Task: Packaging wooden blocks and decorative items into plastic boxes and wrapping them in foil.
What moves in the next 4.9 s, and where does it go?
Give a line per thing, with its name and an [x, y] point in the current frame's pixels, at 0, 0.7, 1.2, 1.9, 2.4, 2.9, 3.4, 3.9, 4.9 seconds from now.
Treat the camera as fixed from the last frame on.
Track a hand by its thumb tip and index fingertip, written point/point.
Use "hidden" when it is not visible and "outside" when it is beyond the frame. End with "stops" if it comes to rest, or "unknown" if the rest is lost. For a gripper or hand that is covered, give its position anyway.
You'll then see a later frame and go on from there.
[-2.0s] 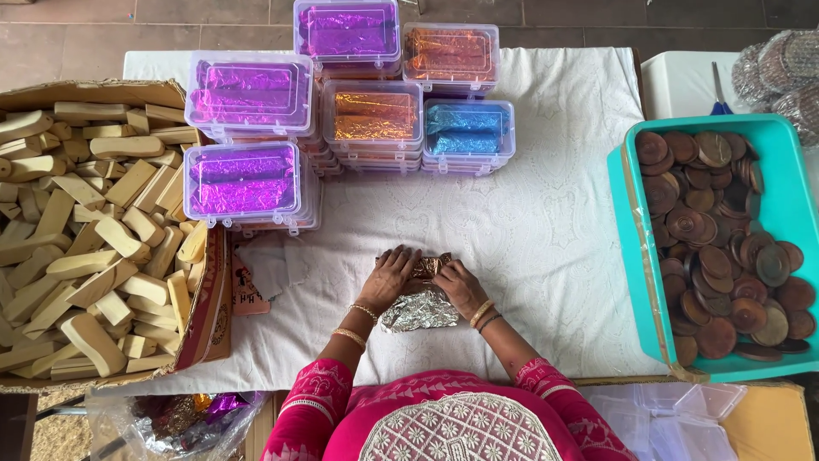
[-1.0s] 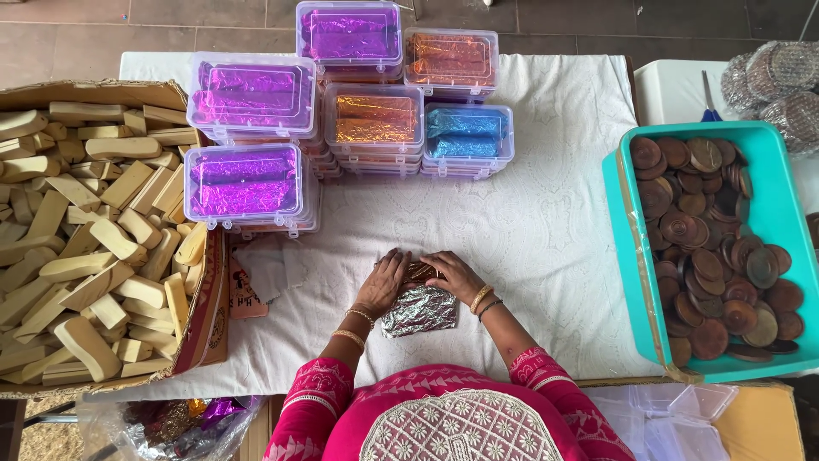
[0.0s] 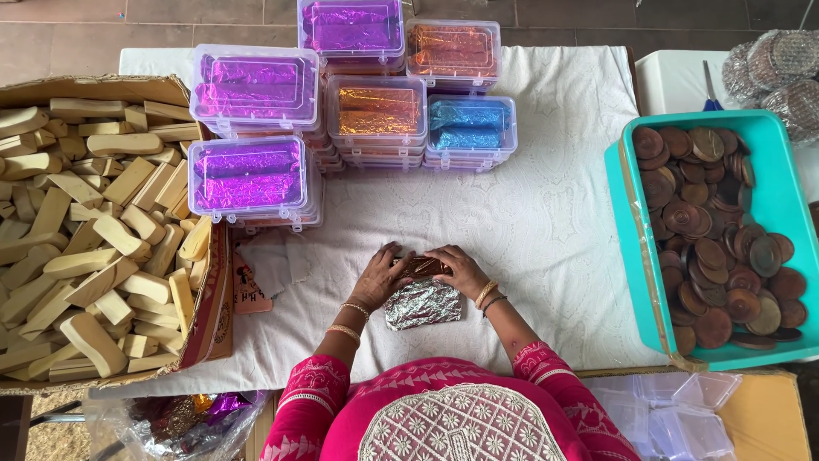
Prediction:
copper and silver foil packet: [422, 292] [424, 292] [427, 288] [424, 283] [447, 259] [455, 242] stops
left hand: [414, 282]/[413, 251] [411, 289]/[421, 270] [406, 286]/[420, 271] [406, 274]/[414, 244] [423, 249]/[440, 224] [437, 235]/[450, 206] [442, 241]/[449, 214] stops
right hand: [433, 279]/[424, 252] [434, 285]/[434, 265] [445, 297]/[441, 252] [436, 275]/[433, 242] [465, 254]/[461, 227] [471, 235]/[468, 210] [472, 240]/[467, 213] stops

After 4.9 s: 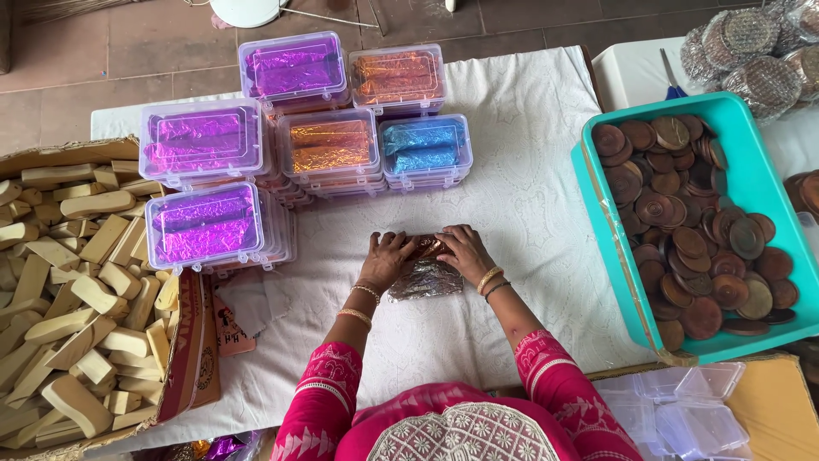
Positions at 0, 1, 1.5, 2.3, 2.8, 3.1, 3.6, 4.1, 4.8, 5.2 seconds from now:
copper and silver foil packet: [426, 265] [425, 264] [425, 260] [421, 256] [422, 255] [424, 255] [427, 254] [425, 266] [424, 264] [416, 236]
left hand: [413, 265]/[417, 238] [402, 277]/[420, 252] [398, 285]/[420, 252] [413, 264]/[420, 251] [408, 252]/[409, 245] [402, 250]/[402, 242] [415, 256]/[414, 235] [417, 278]/[414, 263] [407, 281]/[410, 260] [396, 243]/[404, 234]
right hand: [437, 259]/[436, 233] [441, 265]/[437, 246] [439, 291]/[441, 265] [432, 255]/[439, 252] [433, 247]/[437, 242] [434, 250]/[436, 246] [434, 247]/[437, 243] [435, 271]/[435, 259] [438, 277]/[431, 251] [434, 241]/[423, 226]

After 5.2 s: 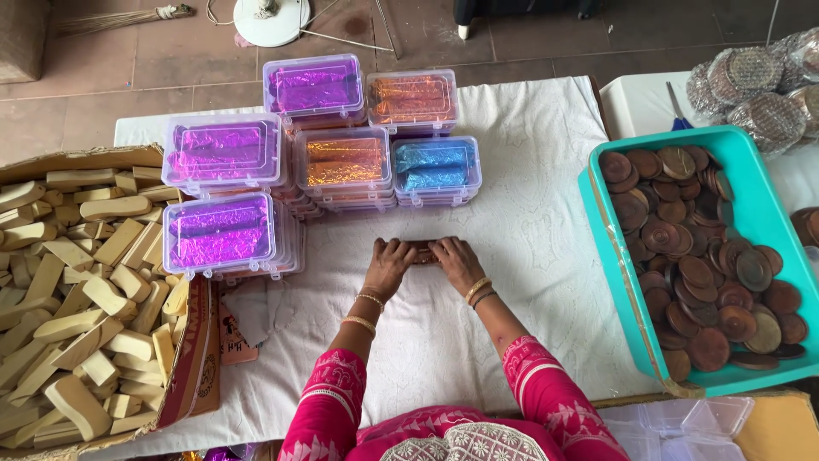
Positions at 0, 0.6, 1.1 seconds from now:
left hand: [403, 259]/[412, 250] [405, 273]/[416, 261] [392, 338]/[390, 319]
right hand: [441, 259]/[431, 243] [439, 273]/[434, 253] [455, 315]/[457, 300]

